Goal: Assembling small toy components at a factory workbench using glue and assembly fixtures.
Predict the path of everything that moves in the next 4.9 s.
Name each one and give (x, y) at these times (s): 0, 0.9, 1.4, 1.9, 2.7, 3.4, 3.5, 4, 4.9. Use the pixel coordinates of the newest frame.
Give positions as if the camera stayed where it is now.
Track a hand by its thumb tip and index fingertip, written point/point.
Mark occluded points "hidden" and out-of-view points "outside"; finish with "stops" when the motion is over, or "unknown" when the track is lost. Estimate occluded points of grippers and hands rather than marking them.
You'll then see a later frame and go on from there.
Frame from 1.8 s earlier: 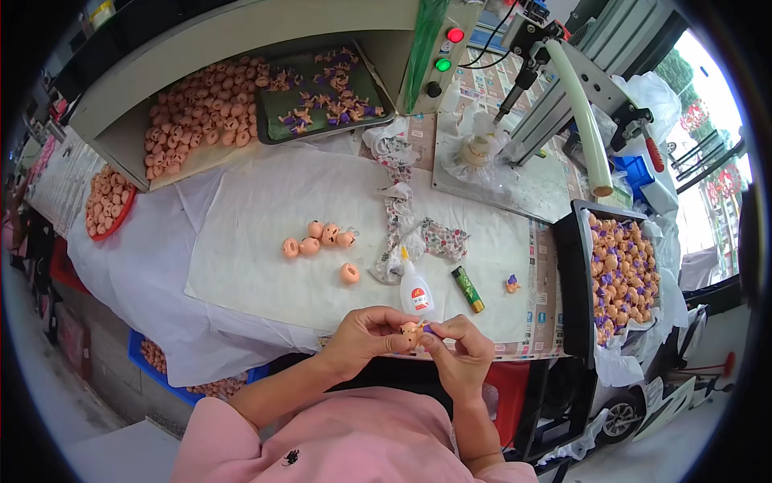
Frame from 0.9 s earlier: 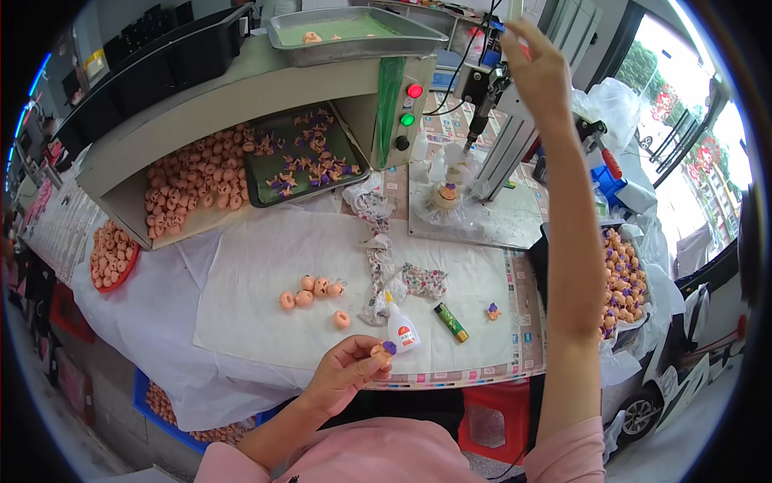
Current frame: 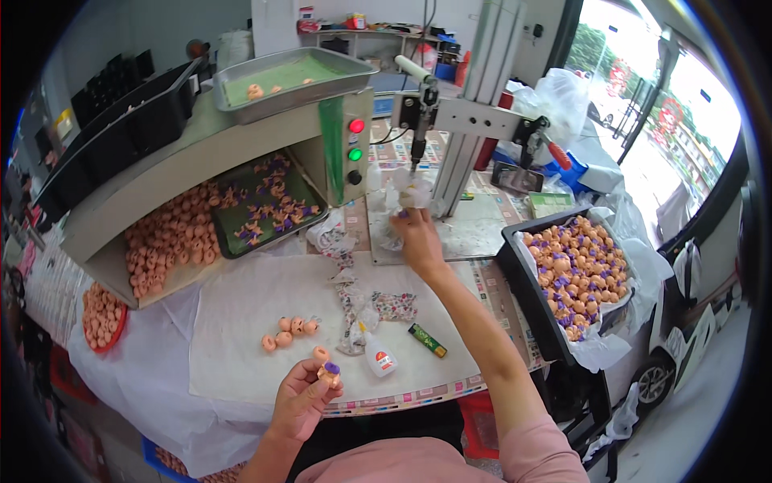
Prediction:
white glue bottle with yellow nozzle: (379, 355) (379, 355) (379, 355) (379, 355) (379, 355) (399, 338) (402, 343) (424, 370) (409, 370)
white press lever handle: (414, 69) (414, 69) (414, 69) (449, 7) (454, 163) stops
assembled doll with purple body: (329, 373) (389, 233) (403, 217) (398, 212) stops
peach doll head: (285, 324) hidden hidden hidden hidden (269, 322) (291, 339) (353, 364) (356, 361)
peach doll head: (283, 339) hidden hidden hidden (275, 330) (265, 341) (286, 356) hidden hidden
peach doll head: (269, 343) hidden hidden hidden hidden (258, 359) (278, 373) (333, 389) (338, 389)
left hand: (322, 380)/(322, 363) (405, 239)/(403, 238) (409, 219)/(404, 208) (391, 231)/(389, 209) (277, 334)/(271, 307) (250, 321)/(264, 317) (268, 334)/(285, 332) (330, 356)/(338, 348) (331, 353)/(353, 349)
right hand: (407, 232)/(397, 222) (524, 280)/(522, 269) (480, 245)/(477, 232) (438, 39)/(457, 32) (378, 339)/(385, 309) (371, 345)/(381, 320) (369, 350)/(383, 326) (383, 376)/(404, 355) (377, 373)/(394, 355)

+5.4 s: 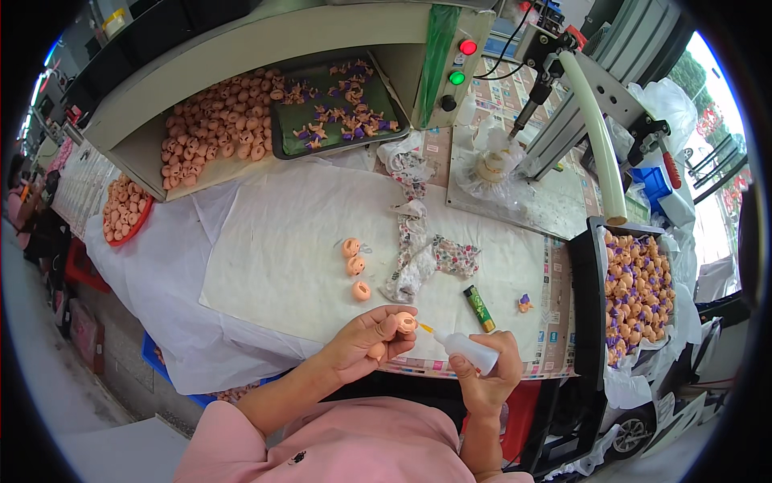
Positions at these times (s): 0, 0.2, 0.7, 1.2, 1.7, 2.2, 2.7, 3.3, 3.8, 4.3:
white glue bottle with yellow nozzle: (469, 351) (473, 356) (468, 358) (472, 356) (460, 310) (450, 281) stops
white press lever handle: (598, 133) (598, 133) (598, 133) (598, 133) (598, 133) (598, 133) (598, 133) (598, 133) (598, 133) outside
peach doll head: (405, 322) (406, 323) (408, 323) (409, 322) (410, 327) (419, 333) (439, 337) (440, 350) (426, 340) (410, 356)
peach doll head: (376, 351) (377, 351) (378, 352) (380, 351) (379, 358) (388, 364) (407, 367) (399, 367) (391, 367) hidden
small purple doll body: (525, 303) (525, 303) (525, 303) (525, 303) (525, 303) (508, 312) (488, 323) (453, 341) (440, 328) (412, 334)
left hand: (392, 318)/(413, 312) (394, 322)/(411, 310) (395, 324)/(411, 307) (396, 324)/(412, 307) (397, 330)/(414, 312) (405, 339)/(418, 316) (430, 340)/(445, 324) (436, 354)/(443, 339) (416, 339)/(424, 335) (402, 355)/(406, 350)
right hand: (447, 356)/(474, 341) (451, 361)/(478, 346) (449, 363)/(475, 347) (453, 360)/(479, 346) (458, 318)/(477, 309) (508, 305)/(520, 290) (502, 328)/(507, 315) (453, 354)/(462, 348) (462, 324)/(458, 315) (606, 4)/outside

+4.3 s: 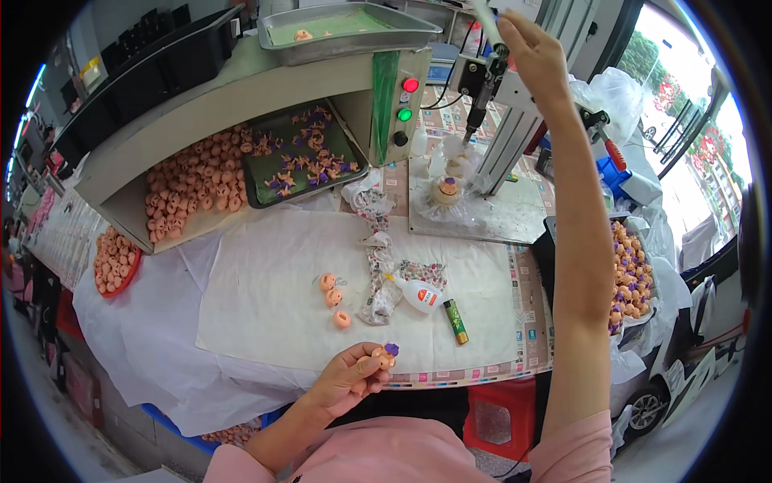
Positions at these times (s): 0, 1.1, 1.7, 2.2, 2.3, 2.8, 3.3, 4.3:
white glue bottle with yellow nozzle: (420, 295) (420, 295) (420, 295) (420, 295) (420, 295) (420, 295) (416, 293) (450, 353)
white press lever handle: (486, 21) (486, 42) (486, 42) (486, 42) (494, 43) (517, 148) (522, 139) (522, 139)
assembled doll with purple body: (449, 186) (600, 269) hidden hidden hidden hidden hidden hidden
peach doll head: (382, 359) (348, 279) (451, 190) (451, 197) (457, 197) (443, 186) stops
peach doll head: hidden hidden hidden hidden hidden hidden (378, 296) (377, 337)
peach doll head: hidden hidden hidden hidden hidden hidden (359, 330) (353, 366)
small purple doll body: (391, 349) (349, 263) (451, 184) (463, 188) (471, 189) hidden hidden hidden
left hand: (375, 358)/(379, 354) (355, 276)/(366, 275) (460, 191)/(453, 182) (457, 197)/(455, 185) (464, 199)/(462, 188) (450, 206)/(446, 194) (381, 299)/(394, 283) (363, 338)/(382, 325)
right hand: (504, 26)/(503, 16) (600, 269)/(604, 266) (516, 306)/(521, 292) (530, 102)/(553, 73) (514, 67)/(549, 41) (538, 143)/(548, 123) (430, 309)/(437, 282) (425, 357)/(442, 341)

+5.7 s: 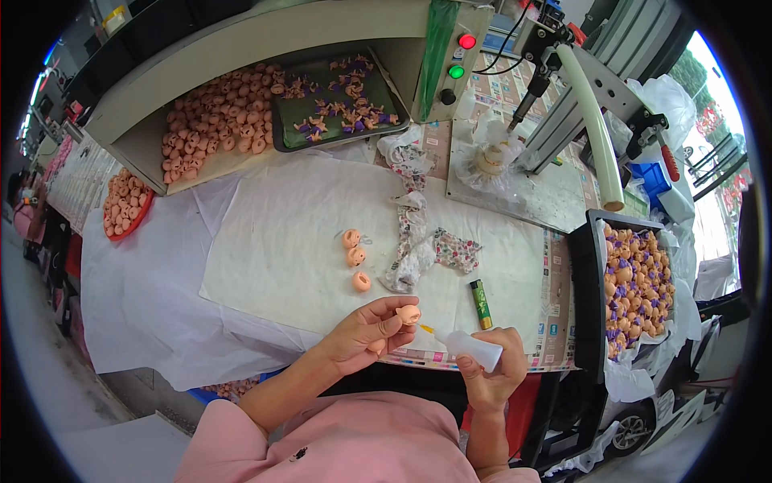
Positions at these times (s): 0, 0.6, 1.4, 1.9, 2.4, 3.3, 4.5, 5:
white glue bottle with yellow nozzle: (472, 350) (469, 289) (442, 280) stops
peach doll head: (409, 314) (397, 321) (295, 284) (263, 275) (264, 272) (324, 396) (418, 462) (427, 464)
peach doll head: (376, 345) (365, 351) (275, 320) (242, 307) (242, 301) (310, 430) hidden hidden
handful of purple doll bodies: (363, 116) (363, 116) (363, 116) (347, 112) (362, 101) (504, 264) stops
left hand: (398, 319)/(414, 301) (382, 319)/(402, 309) (272, 279)/(303, 275) (240, 269)/(277, 268) (243, 272)/(276, 265) (296, 389)/(332, 386) (408, 469)/(426, 444) (418, 470)/(430, 453)
right hand: (455, 355)/(478, 340) (460, 296)/(478, 290) (344, 150)/(346, 125) (308, 113)/(321, 78) (315, 90)/(315, 77) (539, 293)/(540, 285) (445, 482)/(452, 480) (442, 479)/(452, 476)

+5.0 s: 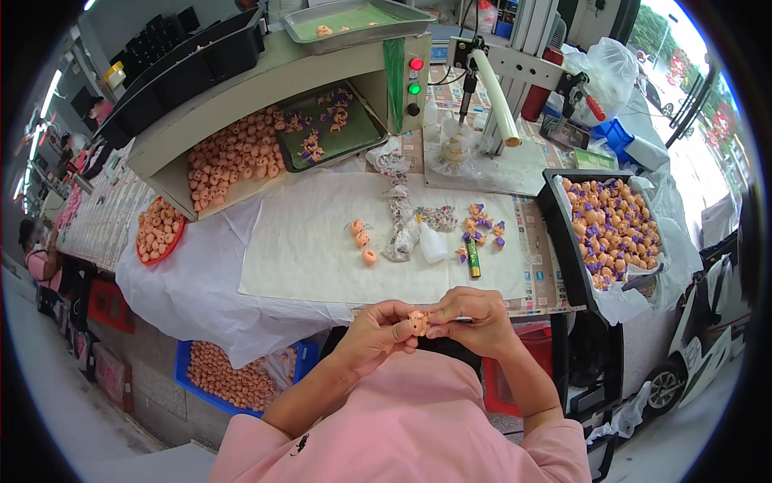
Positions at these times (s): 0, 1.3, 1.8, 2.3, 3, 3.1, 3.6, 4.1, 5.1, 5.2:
white press lever handle: (497, 97) (497, 97) (497, 97) (497, 97) (497, 97) (497, 97) (497, 97) (497, 97) (522, 30) (500, 60)
peach doll head: (454, 147) (454, 147) (454, 147) (454, 147) (454, 147) (458, 151) (577, 190) hidden hidden hidden
peach doll head: (417, 322) (374, 242) (397, 247) (406, 237) (357, 213) (369, 210) (363, 196) (440, 153) (455, 150) (454, 148)
peach doll head: hidden hidden hidden (380, 215) (351, 202) (363, 200) (361, 189) hidden hidden hidden
small purple doll body: (431, 320) (358, 196) (400, 199) (411, 183) (361, 170) (375, 168) (374, 158) hidden hidden hidden
left hand: (411, 323)/(419, 317) (338, 201)/(354, 196) (385, 203)/(396, 201) (397, 193)/(407, 191) (365, 180)/(370, 175) (375, 176)/(381, 171) (375, 167)/(379, 163) (449, 130)/(448, 132) (461, 137)/(457, 130) (450, 133)/(447, 124)
right hand: (431, 332)/(433, 320) (364, 206)/(364, 190) (403, 212)/(405, 199) (420, 180)/(417, 161) (475, 104)/(473, 103) (463, 134)/(460, 130) (580, 172)/(583, 159) (501, 189)/(501, 179) outside (471, 33)/(470, 23)

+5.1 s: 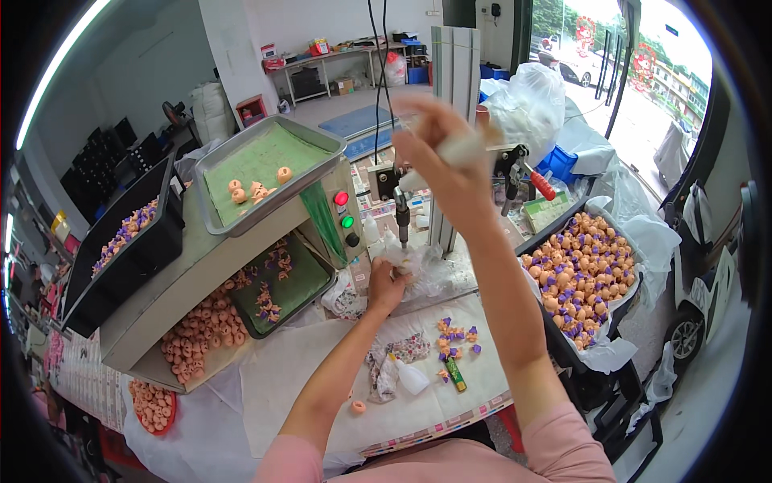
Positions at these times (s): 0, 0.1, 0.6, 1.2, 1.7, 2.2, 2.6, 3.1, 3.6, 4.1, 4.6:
white glue bottle with yellow nozzle: (413, 377) (413, 377) (413, 377) (407, 370) (418, 372) (435, 390) (436, 395) (431, 400) stops
white press lever handle: (444, 157) (429, 233) (425, 242) stops
peach doll head: hidden hidden (348, 352) (362, 394) (364, 400) (365, 396) stops
left hand: (404, 276)/(398, 270) (392, 276)/(386, 268) (344, 343)/(349, 333) (351, 393)/(363, 383) (358, 402)/(364, 394) stops
right hand: (394, 148)/(394, 117) (385, 276)/(381, 251) (446, 360)/(447, 347) (393, 375)/(395, 361) (394, 377)/(393, 359) (393, 397)/(399, 376) (387, 399)/(399, 383) stops

